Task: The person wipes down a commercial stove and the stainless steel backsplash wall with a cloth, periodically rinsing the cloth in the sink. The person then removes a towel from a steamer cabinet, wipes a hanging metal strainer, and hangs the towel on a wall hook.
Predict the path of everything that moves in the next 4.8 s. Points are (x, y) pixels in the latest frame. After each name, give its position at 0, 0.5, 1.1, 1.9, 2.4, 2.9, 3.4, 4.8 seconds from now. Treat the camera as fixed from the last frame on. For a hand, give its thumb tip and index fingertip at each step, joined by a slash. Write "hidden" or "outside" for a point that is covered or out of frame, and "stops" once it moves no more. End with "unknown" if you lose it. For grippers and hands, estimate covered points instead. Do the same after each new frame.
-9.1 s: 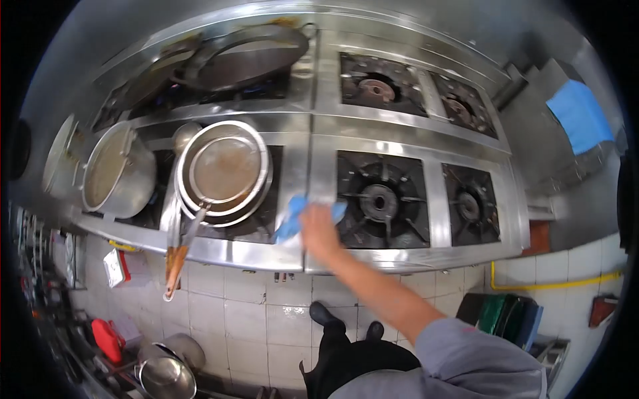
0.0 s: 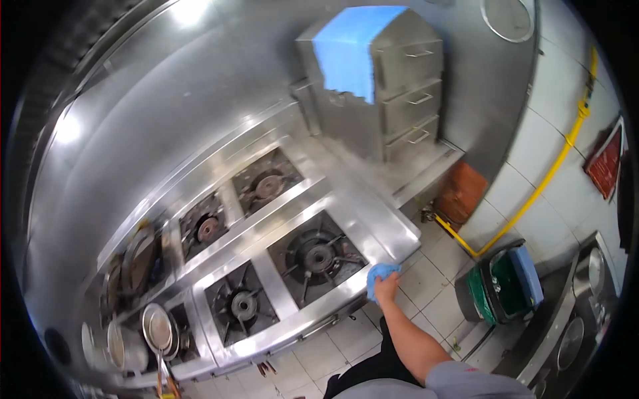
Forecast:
blue cleaning cloth: (379, 277) (383, 368) hidden (558, 350) (568, 358) (571, 347) (567, 356) (585, 334)
left hand: (304, 394)/(305, 393) (330, 377)/(333, 373) (412, 374)/(412, 364) (572, 358)/(569, 356) (574, 336)/(572, 339) (578, 333)/(575, 334) (571, 336)/(567, 340) (588, 326)/(588, 321)
right hand: (369, 281)/(383, 275) (386, 353)/(387, 348) unknown

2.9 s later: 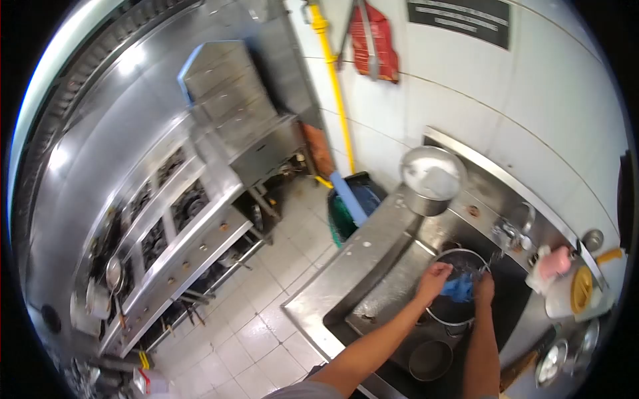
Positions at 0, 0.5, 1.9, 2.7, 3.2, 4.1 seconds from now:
blue cleaning cloth: (458, 289) (442, 299) (470, 267) (472, 281) (468, 292) (434, 316)
left hand: (451, 265)/(452, 267) (447, 271)/(452, 279) (462, 251)/(465, 246) (480, 243)/(479, 267) (480, 276)/(481, 275) (420, 330)/(426, 308)
right hand: (471, 273)/(478, 272) (439, 302)/(440, 294) (474, 278)/(478, 268) (489, 261)/(484, 261) (481, 264)/(485, 262) (451, 290)/(444, 284)

